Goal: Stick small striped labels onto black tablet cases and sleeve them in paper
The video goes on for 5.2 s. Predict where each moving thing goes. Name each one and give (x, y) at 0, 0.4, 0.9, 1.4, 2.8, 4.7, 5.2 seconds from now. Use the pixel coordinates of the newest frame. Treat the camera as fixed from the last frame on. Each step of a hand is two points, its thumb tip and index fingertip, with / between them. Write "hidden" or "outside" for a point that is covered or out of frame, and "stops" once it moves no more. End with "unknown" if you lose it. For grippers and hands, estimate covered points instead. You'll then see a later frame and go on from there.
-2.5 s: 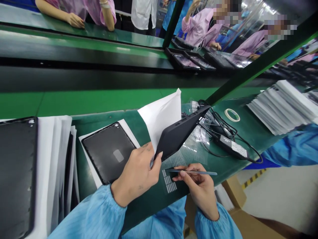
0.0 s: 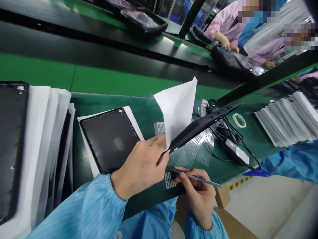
metal tweezers: (195, 177) (196, 177) (216, 187) (196, 172) (194, 166) hidden (209, 173)
black tablet case with white paper: (198, 127) (198, 127) (197, 124) (197, 123) (199, 124) (114, 143) (114, 143)
black tablet case with white paper: (9, 147) (9, 147) (9, 147) (9, 147) (9, 147) outside (67, 140)
left hand: (164, 150)/(169, 152) (165, 149)/(168, 153) (163, 150)/(162, 159) (162, 150)/(164, 158) (163, 151)/(166, 156) outside unknown
right hand: (181, 175)/(188, 175) (183, 175)/(190, 176) (202, 177)/(211, 180) (181, 166)/(188, 168) (178, 162)/(185, 163) unknown

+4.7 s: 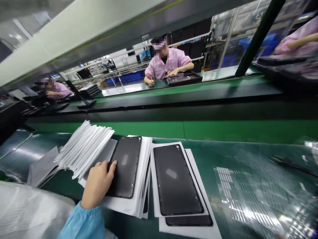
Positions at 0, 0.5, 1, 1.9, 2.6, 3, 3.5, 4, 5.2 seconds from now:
black tablet case with white paper: (124, 166) (154, 164) (194, 162) (243, 201) (253, 204) (249, 201) (281, 214) (285, 215) (308, 214)

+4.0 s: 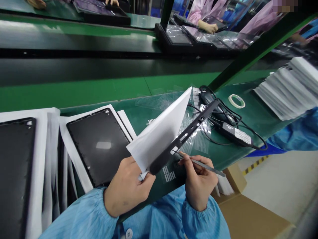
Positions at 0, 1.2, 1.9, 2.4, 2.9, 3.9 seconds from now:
metal tweezers: (201, 164) (195, 176) (196, 176) (195, 176) (197, 175) (184, 177)
black tablet case with white paper: (183, 137) (189, 134) (171, 147) (168, 151) (166, 153) (154, 148)
left hand: (148, 168)/(152, 179) (148, 168)/(153, 170) (149, 169)/(164, 156) (149, 168)/(165, 155) (149, 167)/(163, 157) (142, 170)/(153, 168)
right hand: (185, 156)/(191, 160) (183, 176)/(189, 177) (182, 174)/(189, 173) (181, 173)/(188, 173) (183, 174)/(191, 172) (169, 169)/(178, 170)

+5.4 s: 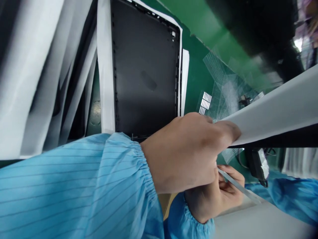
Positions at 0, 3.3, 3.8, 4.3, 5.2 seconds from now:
metal tweezers: (238, 185) (235, 181) (230, 178) (230, 178) (235, 180)
black tablet case with white paper: (283, 134) (195, 41) stops
black tablet case with white paper: hidden (189, 94) (206, 123) (223, 128) hidden
left hand: (196, 147)/(228, 148) (239, 137)/(215, 119) (221, 146)/(208, 150) (233, 147)/(218, 153) unknown
right hand: (209, 159)/(221, 170) (223, 173)/(223, 177) (217, 169)/(221, 173) (216, 171)/(221, 176) (221, 172)/(227, 177)

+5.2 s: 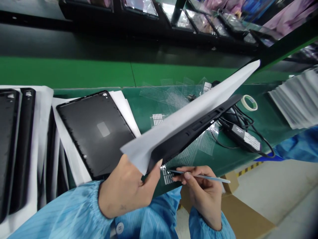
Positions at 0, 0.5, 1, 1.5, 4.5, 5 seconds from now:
metal tweezers: (200, 176) (214, 169) (212, 170) (210, 172) (199, 198) (207, 189)
black tablet case with white paper: hidden hidden (158, 154) (162, 154) hidden (131, 131)
right hand: (187, 174)/(193, 176) (201, 161)/(207, 165) (196, 160)/(200, 164) (194, 163)/(199, 166) (174, 185)/(183, 188) (187, 178)/(195, 181)

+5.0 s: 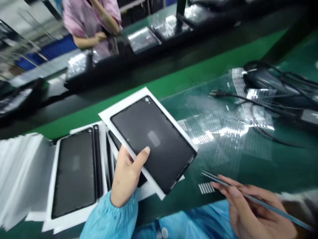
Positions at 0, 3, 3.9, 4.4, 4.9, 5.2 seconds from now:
metal tweezers: (256, 200) (256, 196) (255, 193) (253, 191) (253, 192) (290, 201)
black tablet case with white paper: (153, 141) (144, 74) stops
black tablet case with white paper: (75, 171) (177, 137) (183, 145) (186, 145) (184, 144) (182, 142)
left hand: (144, 146)/(138, 134) (179, 162)/(172, 160) (181, 170)/(175, 166) (179, 169)/(179, 167) (179, 169)/(177, 165) (178, 169)/(176, 162)
right hand: (223, 185)/(236, 189) (238, 190)/(239, 192) (238, 188)/(242, 191) (236, 187)/(240, 189) (238, 188)/(242, 191) (264, 191)/(271, 193)

